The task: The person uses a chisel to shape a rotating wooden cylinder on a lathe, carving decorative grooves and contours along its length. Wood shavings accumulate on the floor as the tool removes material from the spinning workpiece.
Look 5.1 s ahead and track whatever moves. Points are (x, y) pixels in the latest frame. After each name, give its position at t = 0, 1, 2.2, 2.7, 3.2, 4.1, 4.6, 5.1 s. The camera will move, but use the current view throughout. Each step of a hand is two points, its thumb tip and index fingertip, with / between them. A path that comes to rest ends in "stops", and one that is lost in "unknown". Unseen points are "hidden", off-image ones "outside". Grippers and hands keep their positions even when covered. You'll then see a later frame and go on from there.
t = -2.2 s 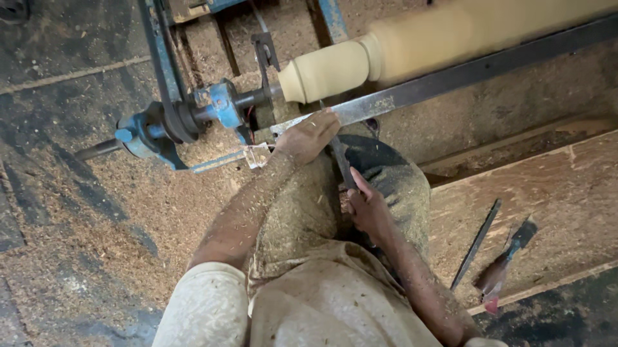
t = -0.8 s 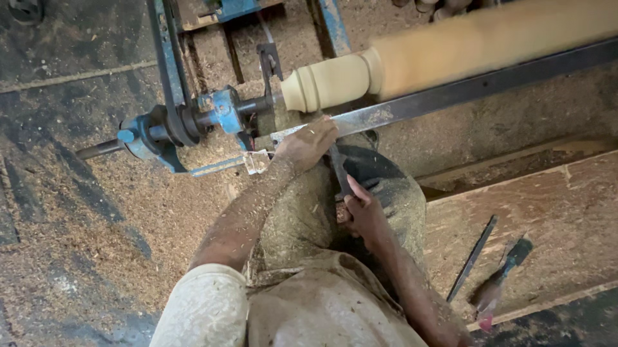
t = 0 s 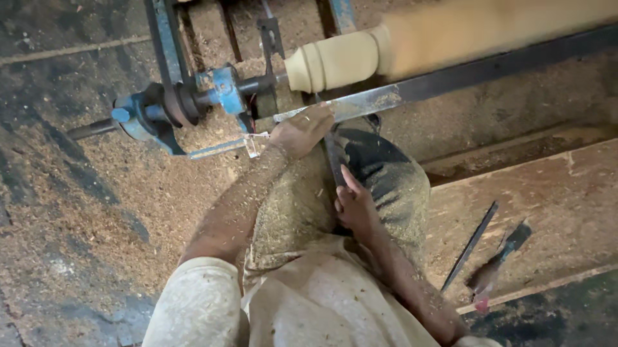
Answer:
long flat steel turning chisel: (333, 157) (336, 156) (351, 155) (338, 154) (355, 149) (330, 160) (336, 184) (361, 140)
left hand: (323, 132)/(332, 116) (316, 133)/(330, 115) (330, 130)/(344, 110) (331, 127)/(344, 109) (330, 129)/(338, 110) (334, 132)/(335, 108) (345, 194)/(357, 164) (354, 159)/(346, 164)
right hand: (339, 191)/(341, 170) (347, 188)/(347, 166) (365, 186)/(363, 167) (336, 185)/(342, 167) (374, 179)/(370, 156) (326, 186)/(332, 167) (340, 196)/(336, 184) (356, 190)/(353, 184)

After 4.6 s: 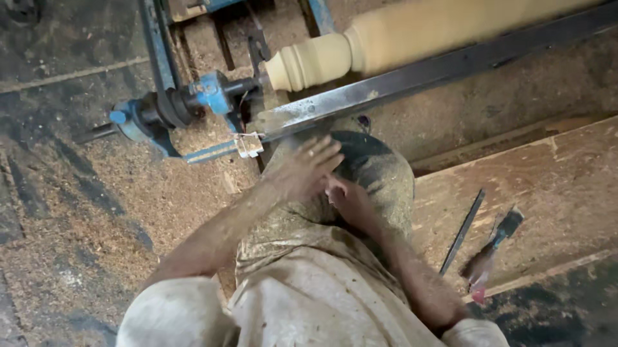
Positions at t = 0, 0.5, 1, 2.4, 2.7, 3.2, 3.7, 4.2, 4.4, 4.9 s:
long flat steel turning chisel: (326, 177) (346, 134) (343, 151) (352, 147) (356, 142) (351, 143) (348, 146) (340, 151) (336, 153) (333, 155)
left hand: (334, 184)/(343, 155) (341, 152)/(336, 158) (325, 135)/(340, 118) (324, 135)/(336, 115) (315, 137)/(331, 118) (320, 132)/(329, 114) (317, 136)/(330, 117) (321, 132)/(328, 116) (322, 123)/(327, 106) (320, 136)/(331, 118)
right hand: (330, 188)/(327, 177) (344, 179)/(342, 175) (349, 182)/(352, 165) (368, 170)/(363, 149) (375, 163)/(368, 146) (369, 166)/(361, 148) (364, 168)/(359, 150) (351, 178)/(350, 162) (343, 180)/(343, 164) (335, 181)/(339, 164)

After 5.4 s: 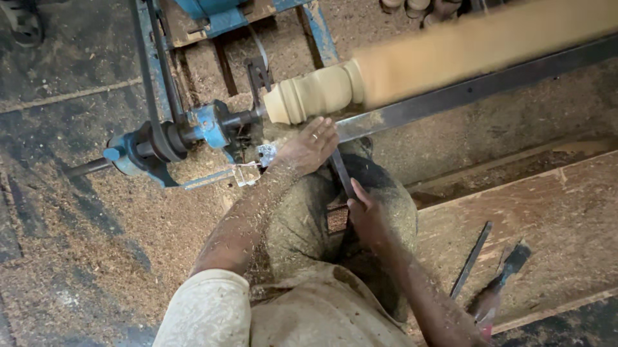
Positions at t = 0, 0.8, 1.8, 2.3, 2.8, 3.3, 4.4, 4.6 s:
long flat steel turning chisel: (342, 172) (352, 167) (352, 164) (338, 173) (343, 169) (351, 167) (360, 164) (362, 157)
left hand: (325, 155)/(336, 134) (325, 151)/(334, 130) (328, 150)/(332, 129) (323, 149)/(335, 131) (331, 148)/(343, 132) (317, 155)/(339, 133) (330, 147)/(337, 127) (338, 149)/(332, 124)
right hand: (351, 202)/(353, 181) (366, 190)/(360, 168) (368, 188)/(362, 167) (344, 203)/(346, 183) (347, 202)/(353, 182) (362, 198)/(362, 174) (375, 186)/(368, 163) (379, 178)/(370, 159)

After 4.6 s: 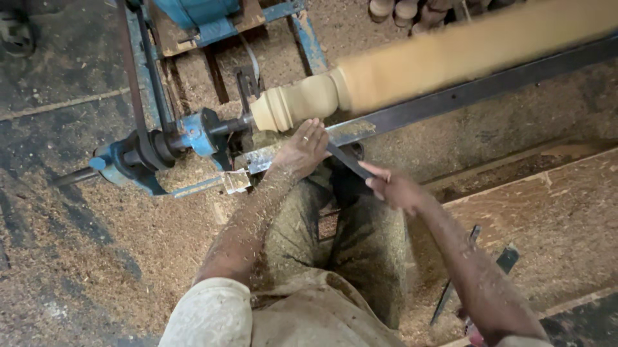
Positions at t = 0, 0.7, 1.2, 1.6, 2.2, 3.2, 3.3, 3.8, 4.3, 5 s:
long flat steel turning chisel: (352, 164) (423, 195) (343, 174) (341, 173) (346, 173) (351, 170) (352, 171) (356, 166) (360, 161) (359, 148)
left hand: (329, 156)/(323, 132) (385, 162)/(381, 142) (328, 162)/(343, 147) (324, 164)/(340, 148) (325, 161)/(337, 147) (325, 159)/(335, 141) (325, 158)/(335, 140) (326, 153)/(332, 136) (331, 152)/(331, 134) (333, 155)/(324, 139)
right hand: (369, 184)/(361, 166) (417, 241)/(426, 217) (347, 215)/(349, 194) (346, 212)/(349, 192) (358, 210)/(358, 186) (367, 198)/(364, 176) (367, 196)/(363, 174) (370, 188)/(365, 167) (376, 180)/(368, 160) (383, 158)/(369, 143)

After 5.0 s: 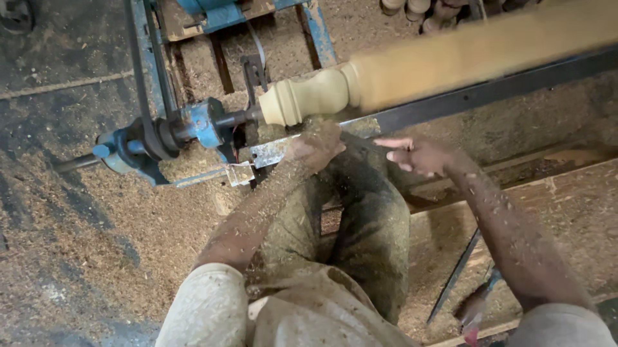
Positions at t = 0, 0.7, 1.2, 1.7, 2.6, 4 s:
long flat steel turning chisel: (365, 146) (351, 170) (355, 167) (345, 168) (346, 168) (351, 166)
left hand: (338, 151)/(328, 135) (337, 154)/(349, 139) (332, 154)/(346, 137) (329, 151)/(347, 133) (335, 150)/(345, 136) (336, 148)/(353, 131)
right hand: (390, 158)/(376, 142) (355, 206)/(358, 186) (369, 199)/(370, 175) (348, 205)/(354, 184) (349, 206)/(354, 186) (353, 208)/(356, 188)

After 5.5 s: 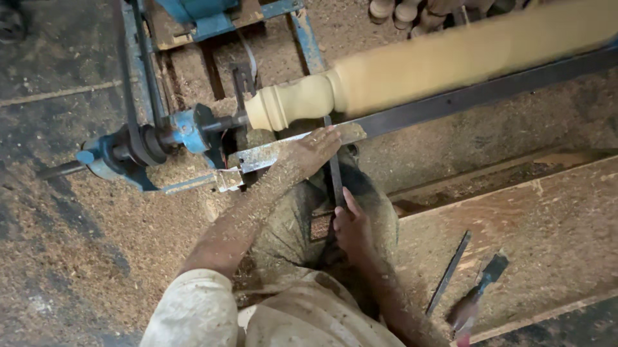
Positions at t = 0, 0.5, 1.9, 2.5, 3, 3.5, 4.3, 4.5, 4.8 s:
long flat steel turning chisel: (335, 173) (342, 173) (348, 168) (354, 161) (334, 176) (335, 176) (342, 174) stops
left hand: (324, 155)/(338, 141) (325, 153)/(336, 140) (322, 156)/(327, 138) (330, 157)/(325, 134) (322, 157)/(338, 140) (324, 158)/(335, 143) (326, 155)/(335, 139) (324, 154)/(334, 137) (325, 152)/(331, 136)
right hand: (337, 209)/(340, 190) (351, 211)/(352, 188) (366, 196)/(361, 172) (376, 177)/(362, 158) (334, 216)/(339, 197) (339, 213)/(344, 191) (353, 207)/(353, 183) (355, 207)/(355, 182) (357, 203)/(355, 177)

